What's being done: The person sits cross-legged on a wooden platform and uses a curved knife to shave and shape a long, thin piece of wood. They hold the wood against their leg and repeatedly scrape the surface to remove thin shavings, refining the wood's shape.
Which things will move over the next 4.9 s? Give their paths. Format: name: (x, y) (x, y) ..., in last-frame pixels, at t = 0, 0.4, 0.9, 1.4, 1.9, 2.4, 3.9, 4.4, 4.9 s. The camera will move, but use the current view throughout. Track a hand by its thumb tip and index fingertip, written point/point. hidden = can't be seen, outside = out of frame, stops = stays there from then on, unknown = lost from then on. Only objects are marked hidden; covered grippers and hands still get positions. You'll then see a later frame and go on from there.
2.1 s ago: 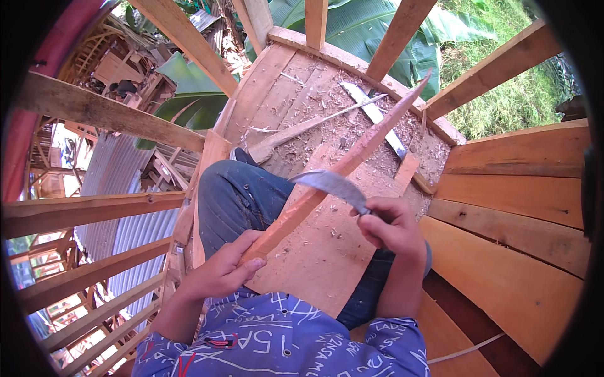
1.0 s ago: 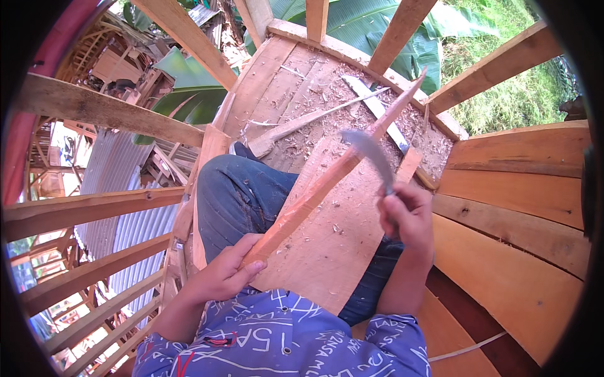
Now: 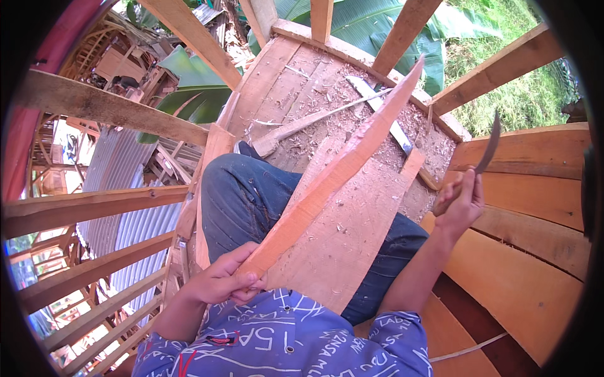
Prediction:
long tapered piece of wood: (342, 171) (334, 160) (341, 163) (343, 180) (341, 185) (334, 189) (335, 168) (347, 194) (337, 192)
curved knife: (487, 158) (405, 150) (372, 155) (374, 167) (368, 176) (389, 185) (327, 221) (370, 203) (331, 226)
left hand: (258, 273)/(275, 251) (265, 245)/(269, 222) (266, 266)/(272, 258) (266, 280)/(271, 272) (262, 285)/(267, 279) (261, 287)/(268, 282) (262, 261)/(260, 250) (263, 283)/(257, 264) (260, 276)/(256, 259)
right hand: (459, 171)/(454, 167) (388, 187)/(387, 180) (356, 185)/(366, 196) (364, 186)/(382, 201) (354, 200)/(373, 214) (394, 195)/(404, 211) (330, 232)/(349, 241) (379, 209)/(392, 226) (330, 237)/(356, 248)

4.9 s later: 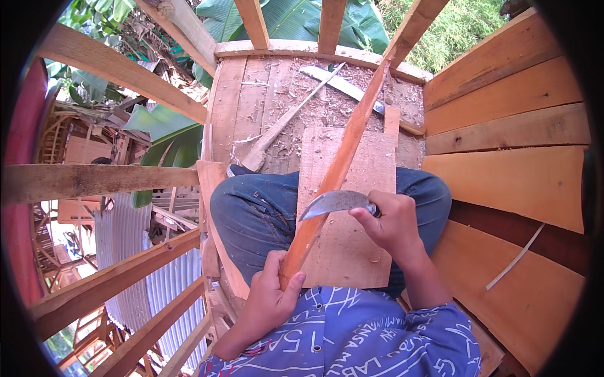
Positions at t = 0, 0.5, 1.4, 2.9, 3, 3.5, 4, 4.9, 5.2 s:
long tapered piece of wood: (339, 169) (382, 196) (348, 190) (339, 162) (337, 164) (355, 173) (374, 216) (353, 191) (329, 174)
curved knife: (346, 201) (430, 145) (438, 130) (349, 213) (350, 212) (365, 204) (433, 114) (401, 127) (364, 197)
left hand: (303, 273)/(291, 260) (318, 292)/(307, 278) (324, 274)/(318, 263) (307, 267)/(295, 254) (307, 268)/(293, 253) (313, 274)/(297, 256) (317, 298)/(303, 282) (319, 297)/(305, 282) (311, 287)/(301, 275)
right hand: (350, 210)/(376, 212) (428, 151)/(433, 176) (433, 146)/(436, 167) (349, 222)/(374, 220) (350, 223)/(377, 220) (361, 220)/(392, 216) (424, 133)/(435, 156) (386, 154)/(407, 168) (363, 201)/(386, 208)

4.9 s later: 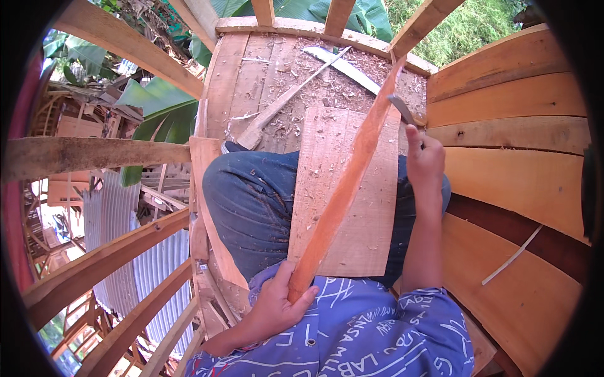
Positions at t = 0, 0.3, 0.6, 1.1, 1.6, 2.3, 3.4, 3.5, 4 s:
long tapered piece of wood: (354, 174) (329, 155) (331, 150) (350, 175) (339, 163) (336, 165) (337, 180) (356, 183) (361, 195)
curved knife: (406, 113) (365, 181) (353, 196) (416, 127) (357, 188) (357, 187) (391, 131) (461, 115) (402, 134)
left hand: (315, 285)/(300, 268) (307, 274)/(296, 261) (313, 279)/(300, 265) (316, 286)/(307, 272) (320, 285)/(305, 270) (317, 282)/(305, 269) (321, 295)/(307, 277) (320, 295)/(308, 280) (325, 291)/(313, 274)
right hand: (390, 139)/(409, 156) (365, 185)/(386, 194) (351, 205)/(382, 202) (409, 141)/(417, 162) (363, 183)/(384, 185) (360, 187)/(384, 191) (395, 146)/(412, 161) (447, 124)/(446, 154) (393, 152)/(408, 162)

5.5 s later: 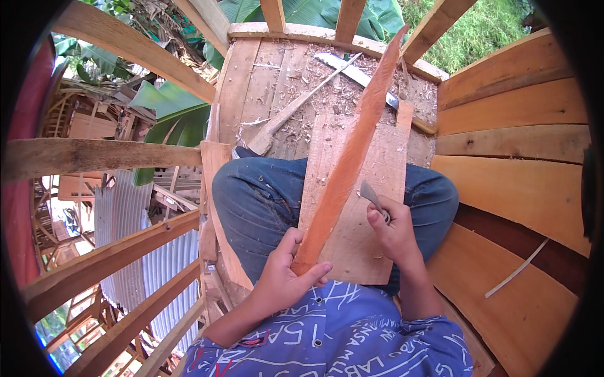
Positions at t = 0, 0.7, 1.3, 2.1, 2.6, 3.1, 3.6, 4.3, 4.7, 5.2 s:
long tapered piece of wood: (355, 151) (384, 147) (378, 165) (361, 146) (363, 156) (348, 146) (362, 151) (358, 155) (374, 155) (363, 152)
curved knife: (374, 199) (410, 200) (402, 147) (391, 151) (390, 163) (449, 144) (439, 146) (391, 169) (495, 156) (398, 155)
left hand: (329, 263)/(316, 247) (344, 257)/(340, 261) (347, 270)/(337, 269) (310, 258)/(304, 258) (304, 264)/(297, 263) (301, 264)/(297, 267) (300, 263)/(294, 261) (299, 265)/(292, 263) (306, 270)/(297, 269) (301, 267)/(291, 266)
right hand: (365, 211)/(371, 215) (388, 203)/(393, 214) (414, 157)/(414, 151) (410, 199)/(398, 183) (403, 213)/(393, 198) (431, 197)/(429, 175) (445, 198)/(432, 186) (408, 225)/(402, 205) (463, 183)/(468, 166) (414, 208)/(411, 186)

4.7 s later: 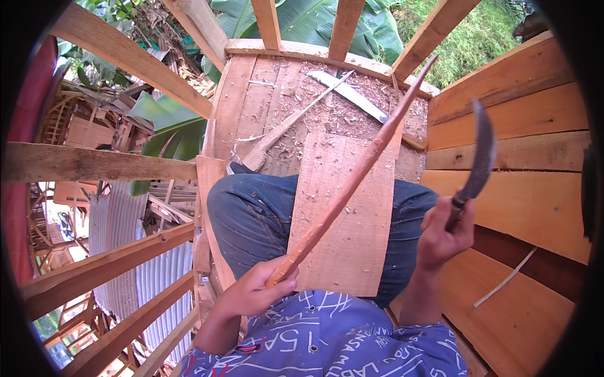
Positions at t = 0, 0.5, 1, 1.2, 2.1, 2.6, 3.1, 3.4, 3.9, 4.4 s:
long tapered piece of wood: (360, 172) (349, 170) (350, 174) (341, 182) (340, 168) (357, 169) (364, 174) (363, 176) (362, 186) (355, 179)
curved knife: (479, 170) (382, 173) (344, 233) (501, 165) (368, 186) (362, 200) (382, 179) (367, 203) (382, 177) (365, 182)
left hand: (295, 282)/(286, 281) (290, 279)/(280, 278) (291, 284)/(284, 282) (283, 288)/(276, 286) (300, 266)/(300, 266) (316, 271)/(311, 269) (318, 269)/(317, 285) (326, 278)/(317, 292) (324, 281)/(324, 297) (318, 276)/(318, 294)
right hand: (446, 198)/(452, 181) (398, 223)/(394, 202) (397, 229)/(389, 213) (485, 184)/(476, 172) (372, 215)/(375, 207) (358, 210)/(384, 212) (376, 192)/(395, 202) (360, 212)/(387, 212) (370, 183)/(398, 190) (359, 195)/(385, 201)

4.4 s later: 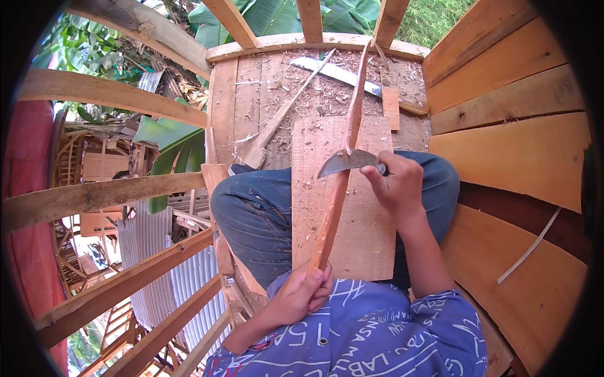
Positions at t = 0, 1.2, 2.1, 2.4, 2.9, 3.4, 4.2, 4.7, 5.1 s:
long tapered piece of wood: (345, 158) (338, 155) (330, 158) (332, 159) (337, 156) (326, 158) (329, 169) (320, 168) (331, 171)
curved knife: (359, 159) (350, 181) (398, 138) (343, 198) (358, 164) (350, 171) (394, 134) (334, 202) (349, 169)
left hand: (318, 264)/(323, 282) (277, 267)/(282, 282) (270, 262)/(283, 280) (268, 265)/(278, 280) (272, 262)/(279, 278) (266, 264)/(271, 279) (264, 273)/(270, 287) (263, 269)/(272, 284) (273, 268)/(277, 282)
right hand: (353, 174)/(386, 176) (378, 214)/(367, 195) (392, 180)/(399, 156) (375, 215)/(368, 193) (377, 212)/(368, 192) (375, 209)/(366, 192) (384, 195)/(376, 182) (367, 212)/(358, 196) (366, 208)/(359, 194)

